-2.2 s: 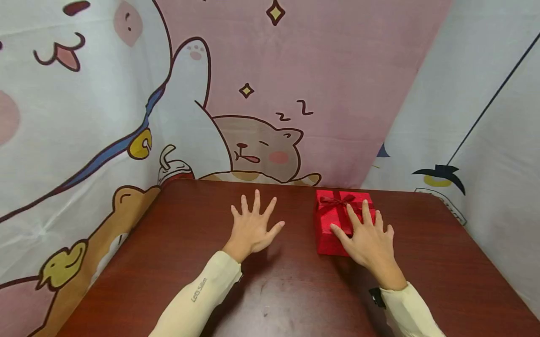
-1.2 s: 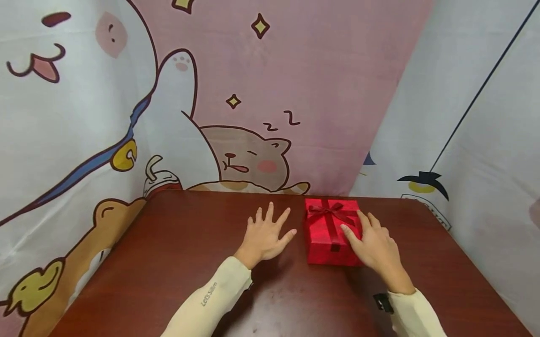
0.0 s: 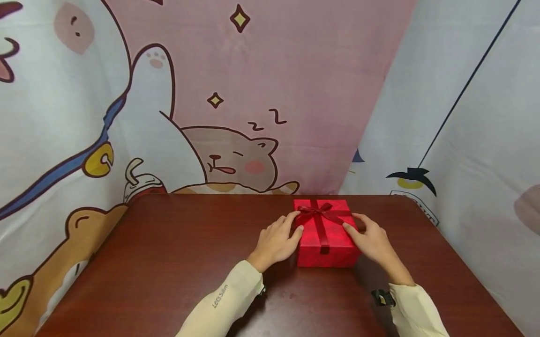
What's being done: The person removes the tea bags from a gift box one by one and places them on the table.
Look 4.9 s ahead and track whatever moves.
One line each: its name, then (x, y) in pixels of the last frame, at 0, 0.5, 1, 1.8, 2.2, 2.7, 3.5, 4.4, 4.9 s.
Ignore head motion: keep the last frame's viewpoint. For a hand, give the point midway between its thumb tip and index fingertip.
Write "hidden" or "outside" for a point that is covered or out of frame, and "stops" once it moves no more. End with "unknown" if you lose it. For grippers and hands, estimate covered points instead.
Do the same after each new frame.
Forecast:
red gift box lid with ribbon bow: (323, 223) (324, 223) (325, 223) (326, 217) (325, 215) (315, 214) (299, 213) (271, 213) (259, 214)
left hand: (307, 220) (309, 220) (310, 219) (311, 211) (307, 209) (297, 208) (280, 206) (254, 206) (243, 207)
right hand: (354, 220) (355, 220) (356, 219) (359, 212) (356, 210) (346, 209) (330, 206) (303, 206) (291, 205)

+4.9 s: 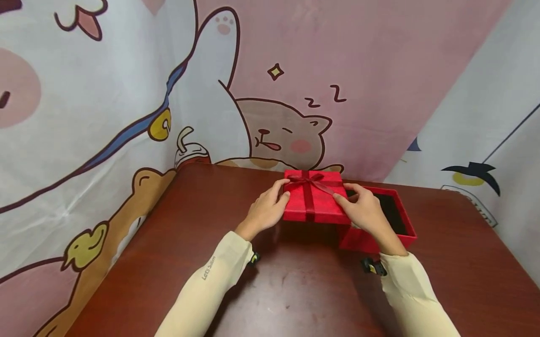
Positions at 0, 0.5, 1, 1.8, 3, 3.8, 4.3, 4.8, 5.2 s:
red gift box lid with ribbon bow: (314, 195) (304, 194) (295, 195) (282, 200) (276, 208) (274, 210) stops
left hand: (296, 186) (286, 185) (277, 187) (266, 191) (259, 202) (259, 207) stops
right hand: (346, 189) (334, 191) (324, 192) (311, 200) (303, 210) (301, 211) stops

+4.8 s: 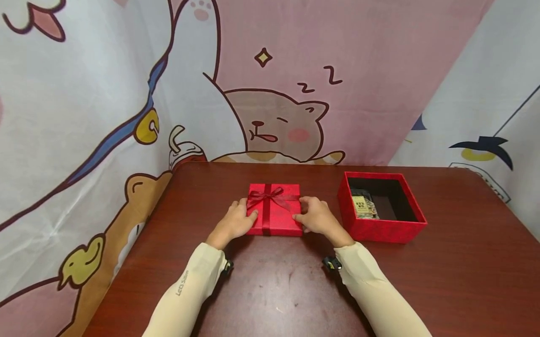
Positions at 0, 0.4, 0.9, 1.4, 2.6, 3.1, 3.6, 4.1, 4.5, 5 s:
left hand: (258, 206) (258, 207) (261, 200) (269, 196) (316, 190) (341, 194) (358, 192) (362, 190) stops
right hand: (302, 208) (302, 209) (305, 203) (308, 198) (342, 189) (363, 187) (373, 190) (377, 194) stops

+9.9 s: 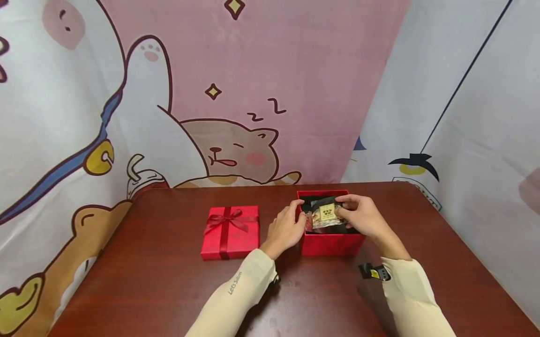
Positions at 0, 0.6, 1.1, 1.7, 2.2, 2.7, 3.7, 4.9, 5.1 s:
dark tea bag with yellow label: (327, 213) (328, 217) (331, 221) (331, 229) (330, 238) (328, 251) (323, 276) (318, 281) (318, 284)
right hand: (341, 206) (344, 209) (346, 213) (346, 221) (344, 230) (343, 243) (336, 267) (333, 273) (333, 275)

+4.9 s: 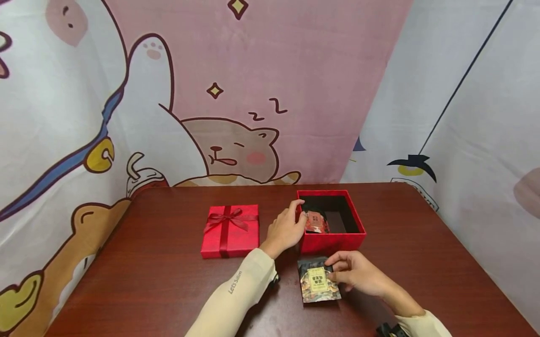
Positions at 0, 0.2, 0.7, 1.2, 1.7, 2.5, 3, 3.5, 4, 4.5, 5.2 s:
right hand: (333, 272) (332, 274) (331, 276) (332, 276) (333, 276) (340, 258) (344, 242) (346, 233) (347, 226) (348, 223) (348, 221)

